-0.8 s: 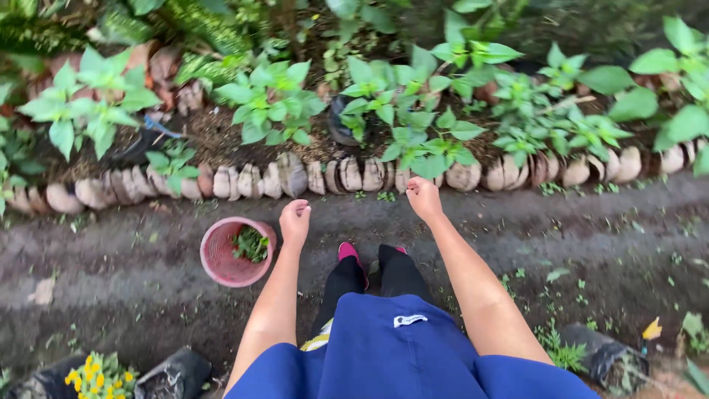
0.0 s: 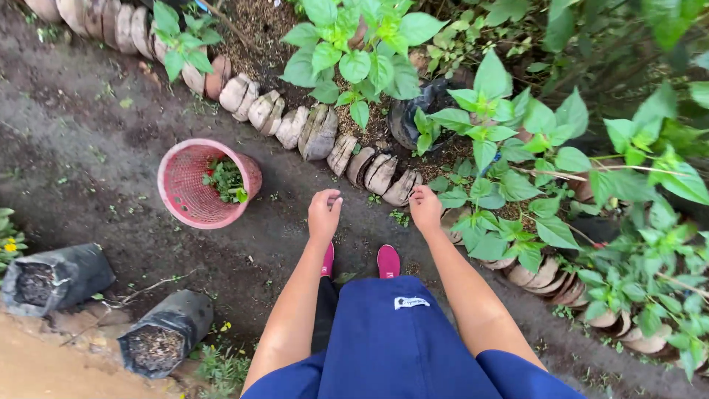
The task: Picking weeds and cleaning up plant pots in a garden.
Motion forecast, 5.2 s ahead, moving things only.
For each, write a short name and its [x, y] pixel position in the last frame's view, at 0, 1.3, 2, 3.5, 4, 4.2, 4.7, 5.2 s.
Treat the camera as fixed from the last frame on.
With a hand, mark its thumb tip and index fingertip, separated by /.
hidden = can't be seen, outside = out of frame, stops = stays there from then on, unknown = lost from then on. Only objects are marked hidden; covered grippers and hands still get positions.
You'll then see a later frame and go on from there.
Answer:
small bunch of green weeds: hidden [438, 163] [395, 157] [271, 175] [198, 184] hidden hidden hidden
left hand: [339, 198]/[336, 191] [361, 157]/[359, 151] [356, 154]/[354, 146] [270, 172]/[267, 168] [201, 191]/[192, 183] [207, 191]/[201, 185] [211, 178]/[200, 167] [347, 122]/[344, 108]
right hand: [414, 195]/[415, 187] [433, 158]/[435, 158] [391, 155]/[391, 154] [272, 172]/[267, 168] [207, 188]/[200, 177] [211, 186]/[207, 179] [271, 140]/[269, 136] [393, 98]/[396, 89]

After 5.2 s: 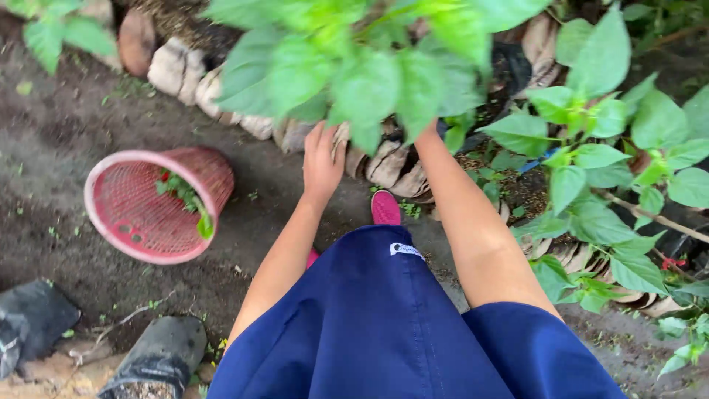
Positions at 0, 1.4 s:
left hand: [342, 143]/[337, 122] [344, 111]/[333, 94]
right hand: [402, 82]/[407, 68] [399, 24]/[401, 19]

